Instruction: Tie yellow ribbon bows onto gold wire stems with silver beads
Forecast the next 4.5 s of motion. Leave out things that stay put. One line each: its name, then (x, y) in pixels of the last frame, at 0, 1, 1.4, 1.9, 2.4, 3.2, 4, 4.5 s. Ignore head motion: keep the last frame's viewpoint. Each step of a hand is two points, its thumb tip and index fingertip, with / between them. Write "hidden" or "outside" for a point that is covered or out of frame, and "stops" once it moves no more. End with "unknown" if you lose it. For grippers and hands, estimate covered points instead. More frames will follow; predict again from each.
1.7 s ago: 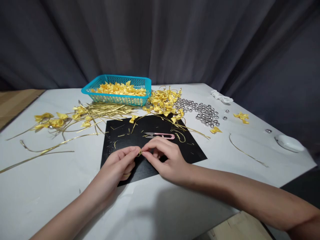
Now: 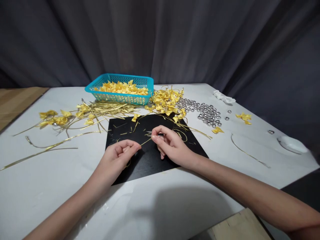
gold cord loop: (142, 145) (142, 147) (143, 148) (142, 147) (142, 148) (145, 146) (137, 139) (135, 138)
pink thread snips: (159, 134) (159, 134) (159, 134) (159, 134) (159, 134) (159, 134) (152, 134) (144, 145)
left hand: (145, 143)/(140, 152) (145, 145)/(141, 152) (145, 146)/(141, 154) (144, 145)/(140, 153) (141, 147)/(139, 153) (147, 147)/(146, 156) (138, 141)/(139, 147) (139, 138)/(138, 146)
right hand: (151, 136)/(153, 138) (151, 143)/(152, 146) (155, 138)/(154, 138) (149, 147)/(148, 143) (151, 144)/(152, 146) (159, 136)/(161, 129) (152, 132)/(155, 144) (142, 144)/(153, 156)

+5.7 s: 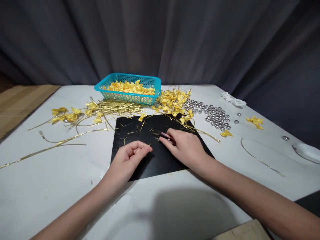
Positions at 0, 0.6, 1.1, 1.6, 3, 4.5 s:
gold cord loop: (150, 145) (149, 149) (148, 151) (146, 142) (160, 139) (166, 140)
left hand: (153, 144)/(150, 154) (155, 149)/(154, 160) (144, 150)/(146, 152) (141, 145)/(146, 147) (146, 155)/(151, 158) (143, 151)/(150, 156)
right hand: (161, 139)/(169, 143) (152, 148)/(154, 151) (180, 113)/(183, 117) (137, 169)/(135, 163) (169, 124)/(164, 133) (158, 153)/(147, 155)

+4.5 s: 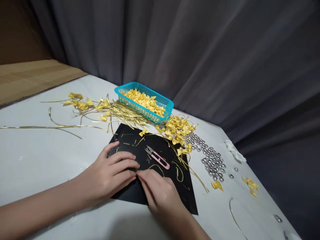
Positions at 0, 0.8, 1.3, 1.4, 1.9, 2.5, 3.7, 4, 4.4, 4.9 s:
gold cord loop: (156, 169) (161, 172) (158, 172) (157, 171) (155, 171) hidden (154, 173) (157, 176) stops
yellow ribbon bow: (144, 132) (150, 150) (150, 171) (149, 172) (144, 165) (141, 176) (141, 176) (125, 170) (118, 168) (124, 180)
left hand: (131, 171)/(134, 178) (152, 155)/(147, 152) (154, 181)/(144, 167) (153, 182)/(142, 168) (145, 172)/(146, 171) (141, 185)/(149, 171) (139, 182)/(150, 171) (123, 176)/(125, 164) (119, 172)/(116, 159) (132, 179)/(121, 168)
right hand: (143, 180)/(132, 175) (168, 167)/(164, 165) (160, 161)/(157, 159) (158, 159)/(155, 159) (165, 165)/(161, 162) (153, 176)/(146, 175) (156, 179)/(151, 177) (164, 176)/(156, 176) (162, 175)/(157, 170) (163, 174)/(159, 172)

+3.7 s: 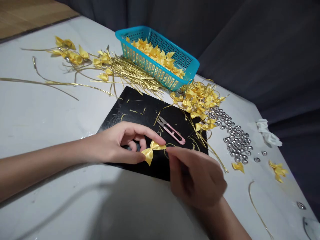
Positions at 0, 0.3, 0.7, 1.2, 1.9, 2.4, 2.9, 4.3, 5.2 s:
gold cord loop: (170, 148) (174, 152) (172, 153) (171, 152) (165, 159) (169, 159) (168, 159) (161, 160) (159, 162)
yellow ribbon bow: (151, 149) (127, 141) (115, 136) (120, 153) (147, 203) (171, 177) (174, 175) (153, 141) (154, 144)
left hand: (149, 157)/(163, 145) (126, 148)/(129, 133) (120, 142)/(118, 126) (138, 152)/(123, 138) (145, 185)/(125, 187) (166, 180)/(152, 185) (165, 178)/(155, 182) (153, 138)/(152, 147) (151, 140)/(150, 149)
right hand: (173, 155)/(165, 153) (184, 153)/(174, 153) (181, 151)/(176, 145) (183, 150)/(179, 148) (171, 158)/(167, 157) (176, 142)/(174, 145) (169, 140)/(170, 144) (171, 151)/(164, 147) (167, 152)/(159, 145)

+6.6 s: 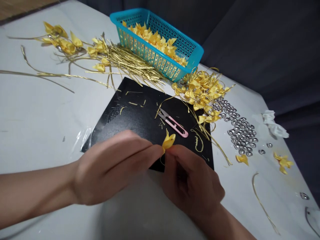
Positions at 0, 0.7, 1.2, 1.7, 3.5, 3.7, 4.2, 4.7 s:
yellow ribbon bow: (167, 143) (170, 143) (170, 142) (169, 143) (168, 144) (165, 142) (170, 150) (174, 148)
left hand: (147, 150)/(158, 159) (134, 158)/(163, 152) (151, 158)/(163, 159) unknown
right hand: (171, 149)/(161, 145) (170, 154)/(165, 151) (162, 153)/(159, 156) (161, 154)/(157, 153) (167, 156)/(162, 155) (161, 155)/(159, 152) (165, 162)/(163, 158) (171, 157)/(173, 150)

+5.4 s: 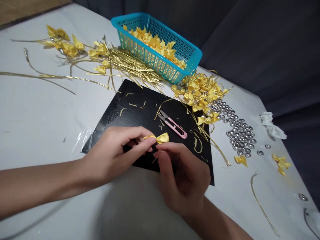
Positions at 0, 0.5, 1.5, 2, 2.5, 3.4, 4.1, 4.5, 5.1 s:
gold cord loop: (155, 159) (156, 162) (153, 160) hidden hidden (152, 152) (152, 156) (154, 157) hidden
yellow ribbon bow: (158, 139) (160, 140) (160, 150) (162, 150) (165, 150) (156, 139) (162, 142) (161, 142) (157, 153)
left hand: (156, 141)/(155, 150) (156, 141)/(155, 151) (151, 150)/(153, 162) (149, 149)/(148, 164) (153, 154)/(150, 165) (151, 139)/(153, 144) (150, 144)/(152, 150) (147, 146)/(151, 149) (152, 154)/(143, 169)
right hand: (162, 153)/(156, 150) (162, 155)/(158, 153) (162, 141)/(160, 146) (166, 142)/(162, 148) (169, 140)/(166, 145) (161, 142)/(158, 141) (159, 142)/(154, 148) (159, 138)/(156, 138) (164, 148)/(152, 151)

